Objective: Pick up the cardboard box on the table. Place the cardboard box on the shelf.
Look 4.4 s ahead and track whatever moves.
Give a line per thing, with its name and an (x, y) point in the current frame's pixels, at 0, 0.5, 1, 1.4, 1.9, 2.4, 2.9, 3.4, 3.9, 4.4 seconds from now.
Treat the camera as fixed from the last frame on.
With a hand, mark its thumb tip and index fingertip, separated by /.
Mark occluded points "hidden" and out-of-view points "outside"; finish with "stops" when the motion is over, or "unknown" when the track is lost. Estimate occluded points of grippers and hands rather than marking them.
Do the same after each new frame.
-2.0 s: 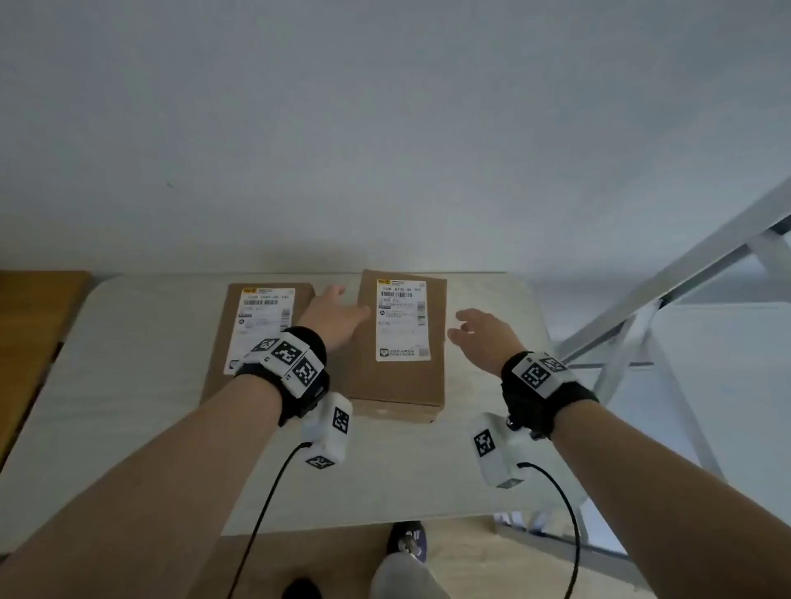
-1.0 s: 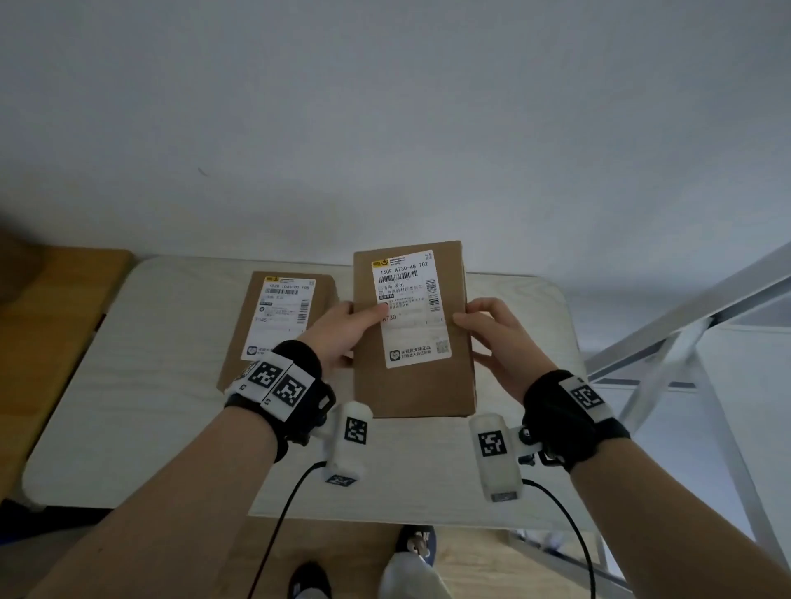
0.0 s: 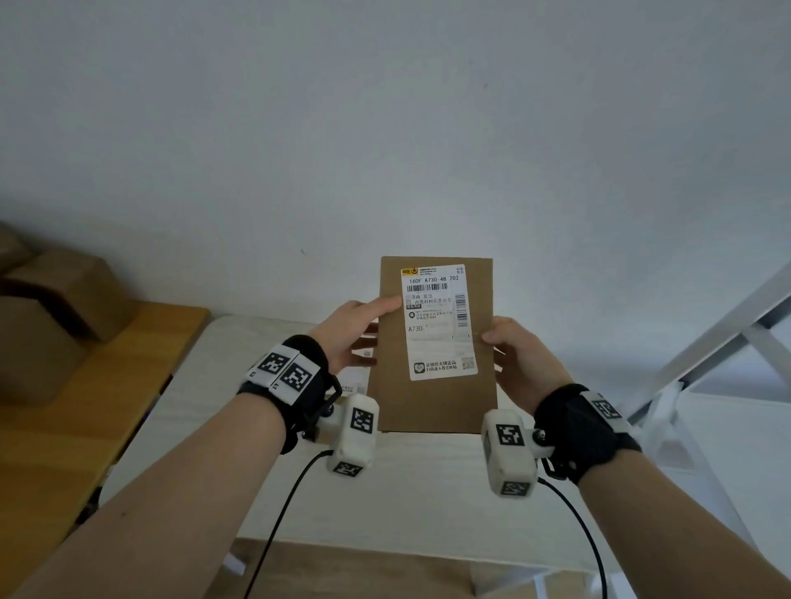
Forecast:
large cardboard box with shipping label: (436, 345) (436, 347) (435, 356) (450, 366) (571, 474) outside hidden hidden hidden hidden
left hand: (404, 302)/(406, 322) (409, 297)/(398, 312) (408, 304)/(400, 314) (415, 322)/(407, 327) (526, 431)/(515, 412) outside unknown
right hand: (480, 338)/(477, 317) (485, 346)/(493, 331) (486, 358)/(498, 338) (501, 366)/(511, 351) (646, 504)/(632, 474) outside unknown

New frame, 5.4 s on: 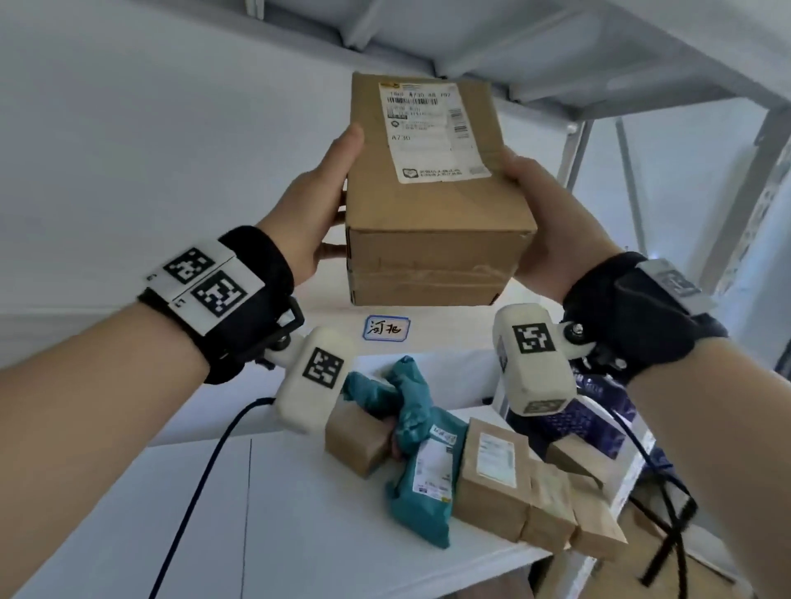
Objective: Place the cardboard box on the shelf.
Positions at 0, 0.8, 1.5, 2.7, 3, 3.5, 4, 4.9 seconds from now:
large cardboard box with shipping label: (433, 191) (412, 231) (403, 243) (435, 246) (435, 246) hidden hidden hidden
left hand: (368, 125)/(402, 165) (378, 158)/(394, 187) (374, 191)/(377, 212) (151, 170)/(115, 151) outside unknown
right hand: (485, 153)/(457, 171) (431, 195)/(409, 209) (426, 206)/(423, 217) (235, 203)/(178, 185) outside unknown

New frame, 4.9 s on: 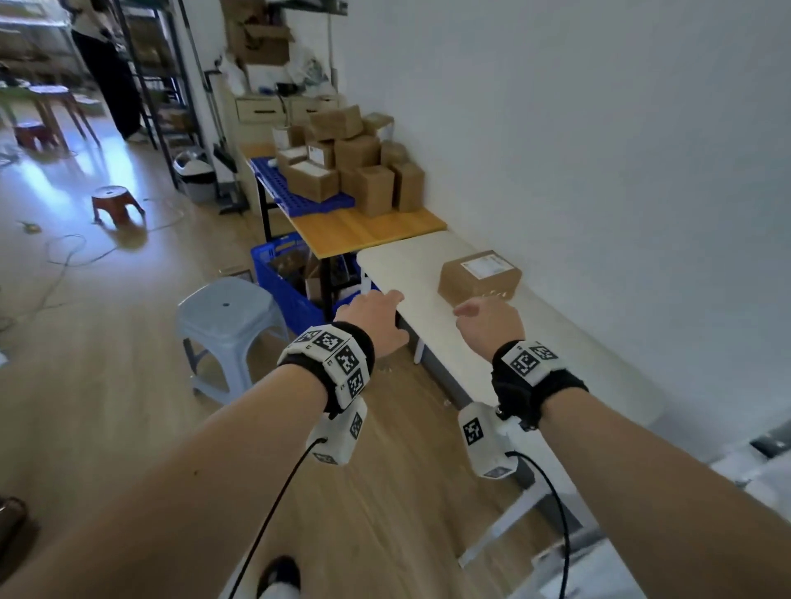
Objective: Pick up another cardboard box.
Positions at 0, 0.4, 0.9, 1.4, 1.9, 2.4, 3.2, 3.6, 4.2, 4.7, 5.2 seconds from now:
smaller cardboard box with shipping label: (480, 279) (480, 279) (480, 279) (480, 279) (481, 277) (491, 254) (515, 202) (516, 199) (516, 199) (521, 199) (529, 224)
left hand: (406, 330)/(400, 293) (377, 248)/(380, 231) (434, 231)/(436, 221) (479, 238)/(477, 236) (487, 258)/(479, 271) (495, 237)/(493, 248) (514, 183)/(517, 193) (515, 181)/(518, 190) (516, 182)/(520, 189) (518, 180)/(525, 187) (529, 203)/(534, 217)
right hand: (461, 319)/(448, 311) (443, 250)/(434, 255) (497, 253)/(492, 257) (513, 271)/(519, 276) (507, 274)/(501, 296) (513, 250)/(515, 266) (540, 199)/(546, 209) (543, 197)/(550, 205) (543, 198)/(552, 206) (548, 194)/(554, 216) (555, 223)/(558, 241)

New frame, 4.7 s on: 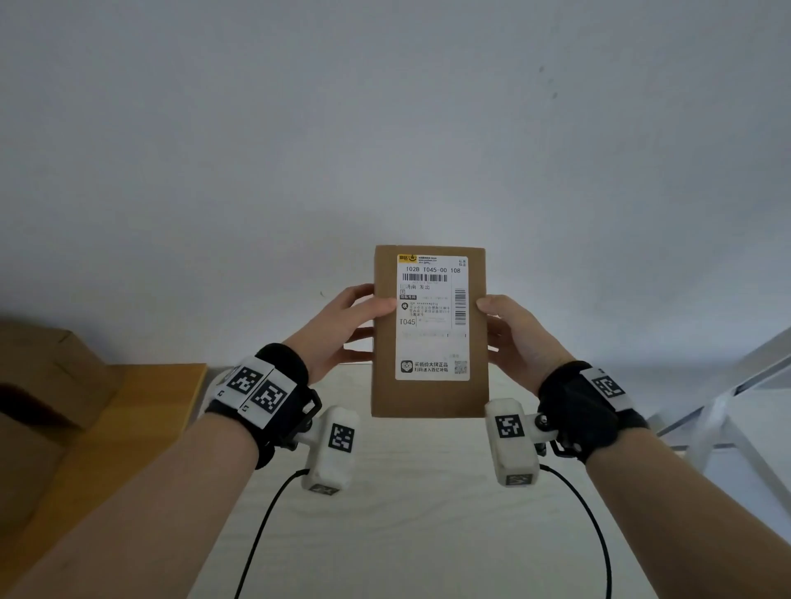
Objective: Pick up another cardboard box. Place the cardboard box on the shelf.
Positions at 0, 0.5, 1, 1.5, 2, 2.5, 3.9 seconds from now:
smaller cardboard box with shipping label: (430, 331) (478, 365) (746, 494) hidden hidden hidden hidden
left hand: (394, 301)/(389, 291) (440, 326)/(434, 324) (690, 418)/(647, 396) unknown
right hand: (473, 302)/(460, 305) (531, 347)/(515, 349) outside/(790, 467) unknown

